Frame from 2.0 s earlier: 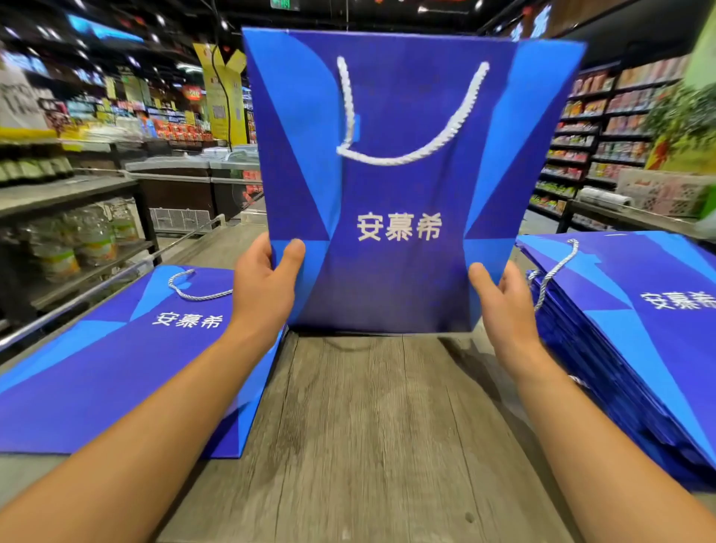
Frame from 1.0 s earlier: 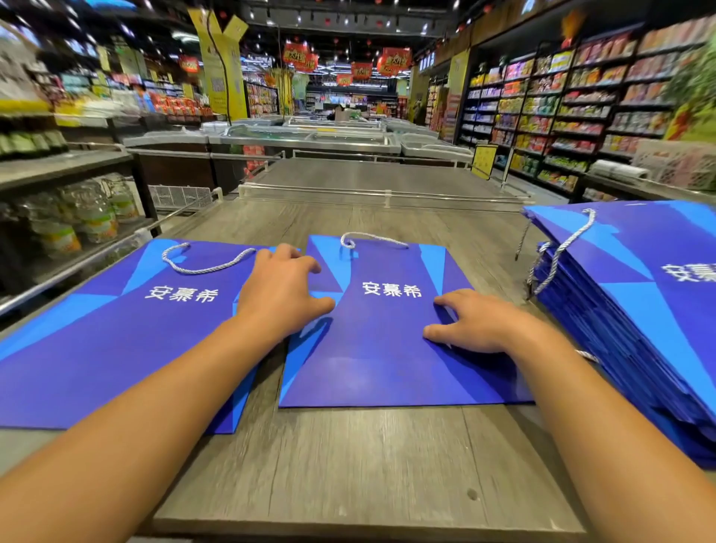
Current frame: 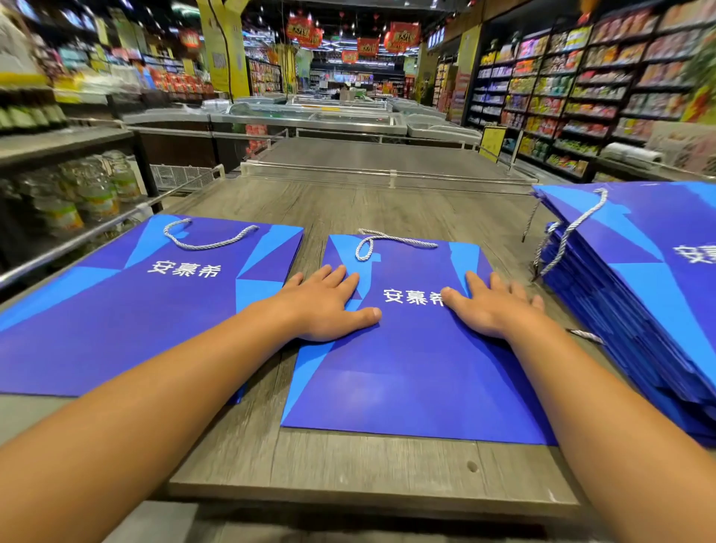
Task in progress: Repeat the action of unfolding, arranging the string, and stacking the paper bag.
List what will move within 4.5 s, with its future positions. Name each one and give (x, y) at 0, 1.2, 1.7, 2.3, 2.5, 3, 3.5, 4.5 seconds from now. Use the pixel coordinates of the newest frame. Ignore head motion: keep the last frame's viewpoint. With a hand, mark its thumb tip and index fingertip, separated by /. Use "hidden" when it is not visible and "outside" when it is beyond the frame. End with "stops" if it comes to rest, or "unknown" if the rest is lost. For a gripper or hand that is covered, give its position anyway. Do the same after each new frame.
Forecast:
blue paper bag with rope handles: (412, 330) (432, 246) (441, 184) (30, 279) outside outside outside outside
left hand: (377, 312)/(355, 272) (323, 237)/(302, 203) (325, 199)/(309, 168) (104, 241)/(90, 213) (92, 280)/(68, 249) (129, 312)/(106, 300) (127, 305)/(105, 299) (401, 293)/(384, 252)
right hand: (443, 289)/(471, 273) (518, 210)/(536, 189) (531, 173)/(566, 154) (287, 270)/(328, 232) (226, 301)/(287, 259) (215, 314)/(268, 287) (212, 328)/(259, 293) (479, 288)/(501, 248)

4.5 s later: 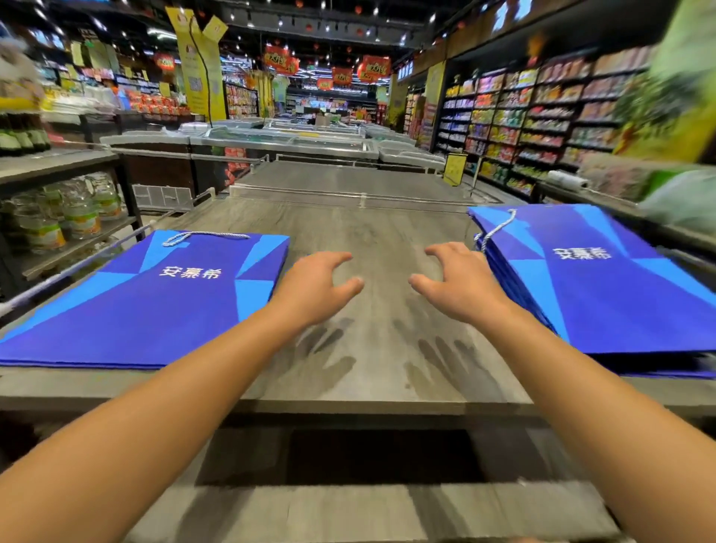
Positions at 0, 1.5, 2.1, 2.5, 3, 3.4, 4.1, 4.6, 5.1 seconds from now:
blue paper bag with rope handles: (599, 274) (393, 165) (331, 186) (338, 217) (291, 254) (313, 266) (329, 276) (336, 274) (344, 258)
left hand: (359, 278)/(348, 252) (334, 221)/(328, 208) (246, 221)/(235, 224) (227, 240)/(233, 214) (291, 268)/(290, 263) (318, 307)/(318, 325) (340, 325)/(345, 317) (295, 328)/(300, 300) (319, 298)/(316, 286)
right hand: (411, 274)/(428, 248) (434, 275)/(440, 258) (438, 275)/(436, 248) (448, 280)/(449, 252) (372, 285)/(372, 306) (394, 295)/(398, 316) (405, 356)/(407, 358) (375, 290)/(367, 286) (339, 278)/(332, 278)

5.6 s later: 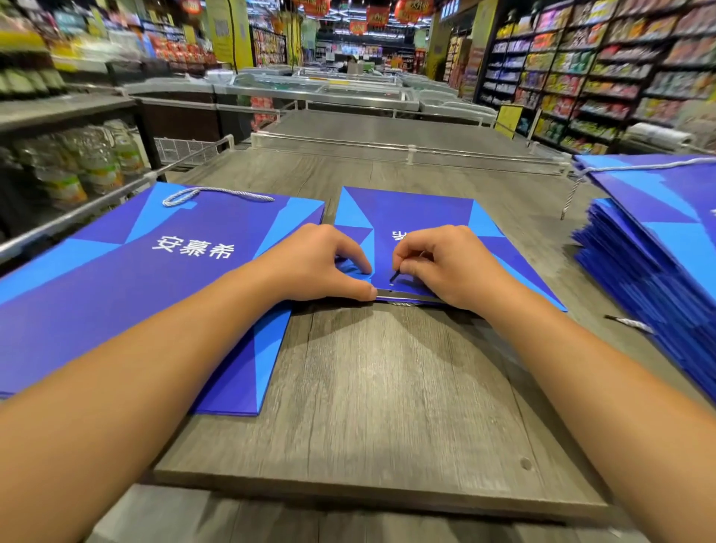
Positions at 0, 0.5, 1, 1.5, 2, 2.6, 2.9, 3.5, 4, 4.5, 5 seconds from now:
blue paper bag with rope handles: (416, 235) (414, 235) (415, 231) (420, 228) (426, 233) (430, 240) (425, 248) (439, 255) (442, 255) (440, 256) (434, 256)
left hand: (379, 289)/(374, 271) (374, 260)/(366, 270) (376, 262)/(372, 255) (362, 263)/(359, 268) (353, 289)/(344, 295) (386, 292)/(377, 272) (404, 294)/(370, 279) (403, 307)/(391, 269) stops
right hand: (401, 265)/(394, 270) (394, 267)/(380, 269) (399, 245)/(382, 239) (390, 253)/(388, 243) (417, 269)/(419, 274) (445, 215)/(442, 225) (439, 236)/(444, 246) (467, 225)/(450, 205) (473, 222)/(484, 243) (471, 229)/(472, 241) (439, 251)/(445, 258)

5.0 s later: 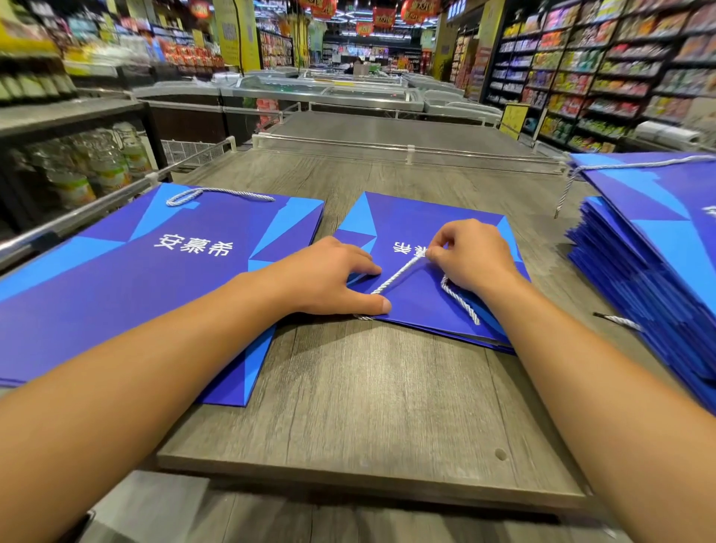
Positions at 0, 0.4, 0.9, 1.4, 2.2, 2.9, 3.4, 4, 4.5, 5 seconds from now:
blue paper bag with rope handles: (423, 253) (425, 254) (427, 254) (424, 225) (432, 152) (395, 201) (405, 236) (396, 236) stops
left hand: (389, 303)/(383, 266) (389, 305)/(382, 268) (391, 320)/(383, 267) (392, 286)/(362, 271) (331, 197)/(334, 207) (349, 196)/(335, 227) (353, 264)/(368, 243) (362, 224)/(360, 231) (342, 209)/(342, 215) (386, 290)/(386, 277)
right hand: (429, 249)/(434, 255) (438, 235)/(437, 245) (463, 233)/(460, 230) (507, 237)/(518, 235) (406, 197)/(428, 144) (390, 249)/(407, 209) (408, 277)/(402, 262) (378, 251)/(384, 268) (404, 268)/(408, 274) (413, 268)/(416, 267)

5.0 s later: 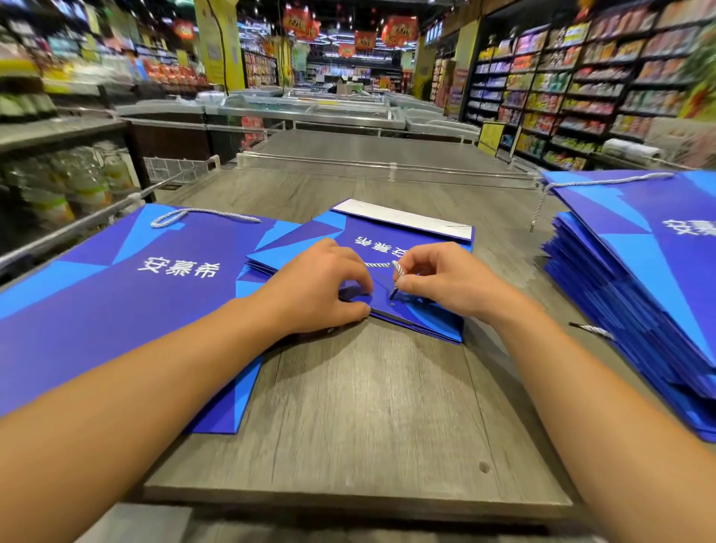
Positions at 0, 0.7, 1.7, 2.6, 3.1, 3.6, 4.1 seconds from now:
blue paper bag with rope handles: (380, 255) (376, 254) (377, 254) (372, 252) (363, 250) (369, 249) (386, 261)
left hand: (370, 306)/(370, 293) (370, 293)/(367, 285) (370, 290)/(366, 291) (360, 271)/(355, 273) (377, 269)/(360, 275) (364, 291)/(354, 295) (357, 287)/(333, 259)
right hand: (396, 284)/(399, 283) (401, 272)/(399, 270) (393, 287)/(390, 282) (386, 288)/(379, 283) (377, 261)/(371, 253) (391, 265)/(385, 244) (404, 306)/(400, 308)

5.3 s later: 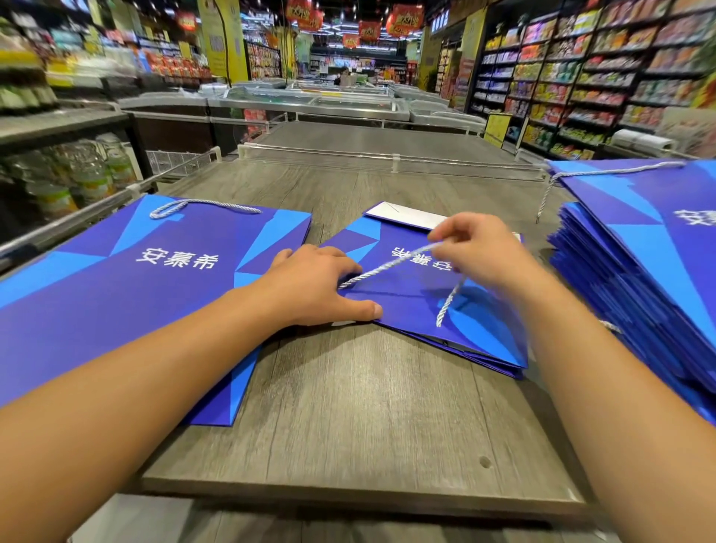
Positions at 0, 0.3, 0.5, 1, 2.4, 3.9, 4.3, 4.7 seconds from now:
blue paper bag with rope handles: (425, 274) (427, 275) (427, 275) (429, 276) (396, 212) (471, 181) (467, 210) (435, 241)
left hand: (384, 309)/(364, 277) (385, 309)/(368, 278) (386, 310)/(354, 296) (387, 308)/(366, 280) (290, 197)/(279, 177) (357, 4)/outside (352, 42)/(340, 0) (329, 106)/(320, 81)
right hand: (433, 250)/(430, 242) (404, 282)/(405, 283) (417, 236)/(413, 241) (443, 217)/(440, 207) (486, 190)/(481, 192) (591, 129)/(675, 71) (484, 89)/(496, 93) (449, 218)/(447, 177)

